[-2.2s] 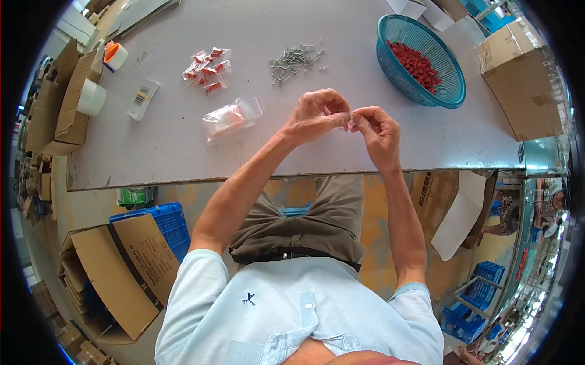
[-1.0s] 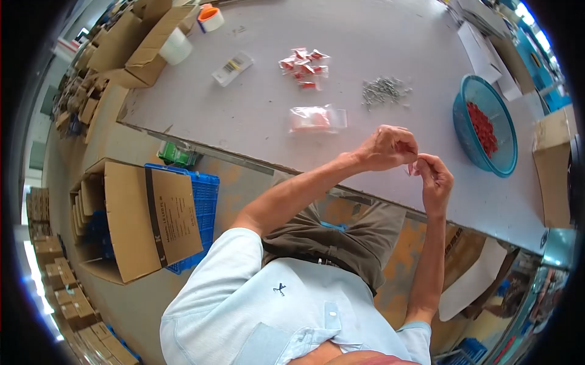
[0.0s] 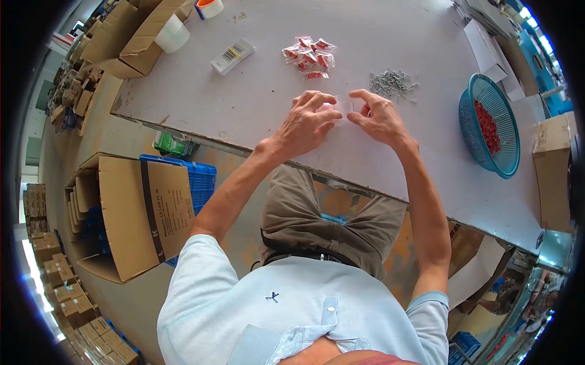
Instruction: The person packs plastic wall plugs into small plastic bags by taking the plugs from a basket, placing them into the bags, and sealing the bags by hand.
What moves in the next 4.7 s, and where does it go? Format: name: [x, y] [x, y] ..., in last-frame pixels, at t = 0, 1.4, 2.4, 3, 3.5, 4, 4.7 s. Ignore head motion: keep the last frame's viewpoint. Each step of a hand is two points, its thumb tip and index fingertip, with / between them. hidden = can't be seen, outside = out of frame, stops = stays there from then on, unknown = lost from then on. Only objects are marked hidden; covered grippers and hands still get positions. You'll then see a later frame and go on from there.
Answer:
small clear zip bag: [345, 109] [413, 150] [408, 145] [409, 150] [401, 133] [400, 128] [399, 121]
left hand: [332, 124]/[339, 117] [408, 149]/[409, 146] [408, 156]/[405, 154] [403, 147]/[399, 144] [392, 130]/[393, 127] [393, 126]/[393, 124] [392, 121]/[392, 120]
right hand: [351, 114]/[354, 104] [418, 149]/[416, 148] [416, 151]/[411, 150] [410, 155]/[411, 156] [407, 140]/[406, 137] [401, 83]/[402, 74] [401, 86]/[402, 86]

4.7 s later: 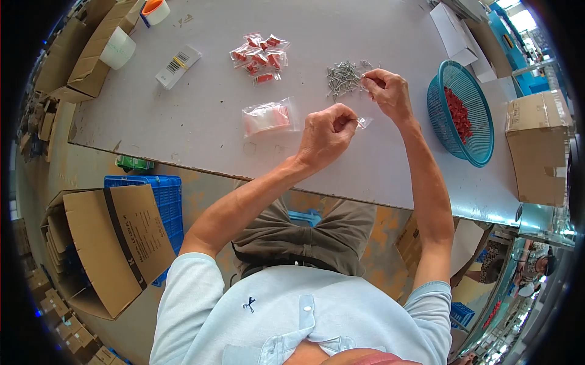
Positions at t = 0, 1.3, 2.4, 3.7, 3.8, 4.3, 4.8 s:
small clear zip bag: [362, 122] [356, 124] [358, 121] [395, 121] stops
small metal screws: [364, 78] [365, 126] [360, 122] hidden hidden hidden hidden
red wall plug: hidden hidden hidden hidden hidden [466, 106] [399, 127]
left hand: [354, 123]/[354, 121] [352, 124]/[351, 122] [353, 122]/[352, 120] [388, 119]/[390, 117] [389, 119]/[391, 117] [389, 118]/[390, 117] [389, 115]/[388, 113]
right hand: [363, 81]/[364, 81] [360, 126]/[361, 128] [360, 121]/[364, 115] [444, 104]/[441, 91] [444, 108]/[441, 98] [466, 109]/[462, 106] [401, 131]/[396, 130]

